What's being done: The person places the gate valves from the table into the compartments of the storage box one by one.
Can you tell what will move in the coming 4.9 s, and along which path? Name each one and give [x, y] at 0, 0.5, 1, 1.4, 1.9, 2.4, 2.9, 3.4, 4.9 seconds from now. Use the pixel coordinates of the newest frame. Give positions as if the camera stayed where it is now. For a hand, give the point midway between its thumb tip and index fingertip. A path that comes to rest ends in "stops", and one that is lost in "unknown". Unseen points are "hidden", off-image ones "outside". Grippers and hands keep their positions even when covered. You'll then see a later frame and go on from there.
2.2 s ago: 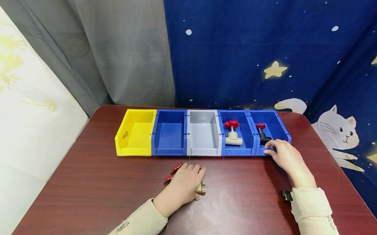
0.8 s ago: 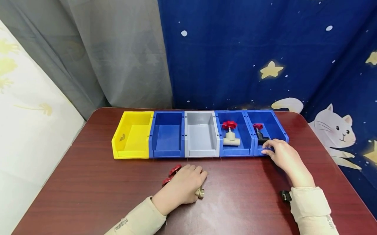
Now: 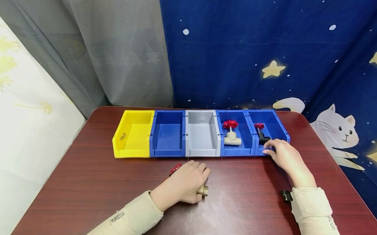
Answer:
brass gate valve with red handwheel: [201, 189] [200, 183] [203, 175] [206, 167] [204, 152] [205, 145] [204, 140] [205, 139] [203, 143]
left hand: [200, 186] [199, 180] [203, 171] [207, 162] [205, 150] [206, 143] [205, 138] [205, 137] [202, 138]

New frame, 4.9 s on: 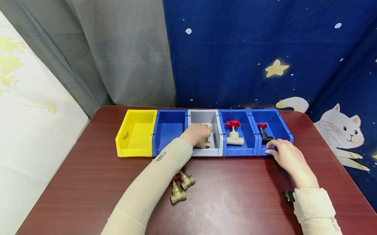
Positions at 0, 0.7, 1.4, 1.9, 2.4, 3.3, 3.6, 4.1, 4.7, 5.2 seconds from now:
left hand: [204, 138] [204, 138] [206, 137] [207, 145] [200, 150] [191, 166] [187, 171] [182, 179] [177, 183] [177, 188]

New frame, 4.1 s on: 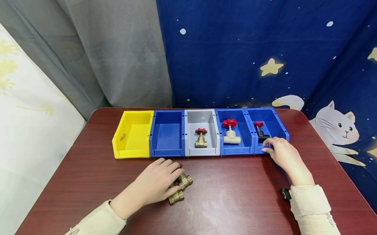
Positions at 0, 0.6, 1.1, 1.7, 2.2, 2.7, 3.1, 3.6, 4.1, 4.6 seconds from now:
brass gate valve with red handwheel: [176, 195] [176, 195] [176, 195] [175, 192] [175, 191] [175, 192] [174, 195] [173, 194] [173, 192] [173, 185]
left hand: [179, 179] [174, 183] [174, 188] [176, 189] [175, 189] [175, 189] [174, 192] [174, 190] [174, 187] [175, 181]

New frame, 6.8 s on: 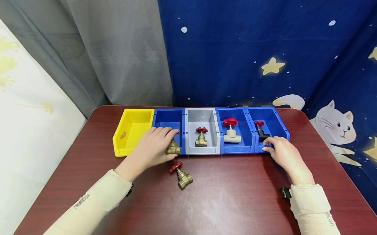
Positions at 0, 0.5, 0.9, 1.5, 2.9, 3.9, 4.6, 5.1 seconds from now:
brass gate valve with red handwheel: [173, 146] [170, 138] [170, 136] [170, 134] [171, 138] [172, 139] hidden hidden
left hand: [174, 143] [172, 135] [171, 133] [171, 132] [171, 134] [172, 135] [173, 133] [175, 133]

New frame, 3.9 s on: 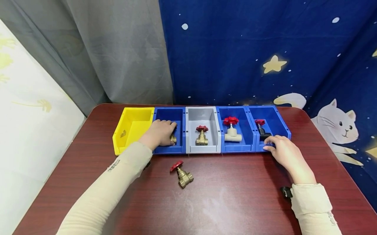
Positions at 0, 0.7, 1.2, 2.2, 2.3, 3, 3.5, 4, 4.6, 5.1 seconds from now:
left hand: [172, 134] [174, 132] [175, 132] [178, 148] [178, 151] [181, 163] [183, 168] [182, 172] [182, 176] [182, 176]

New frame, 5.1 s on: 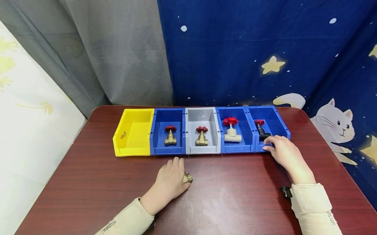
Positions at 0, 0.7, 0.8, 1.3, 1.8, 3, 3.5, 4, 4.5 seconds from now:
brass gate valve with red handwheel: [185, 177] [183, 177] [182, 177] [177, 176] [173, 178] [154, 172] [147, 166] [140, 160] [137, 152]
left hand: [182, 176] [180, 173] [180, 173] [177, 171] [172, 172] [153, 168] [146, 163] [139, 156] [136, 149]

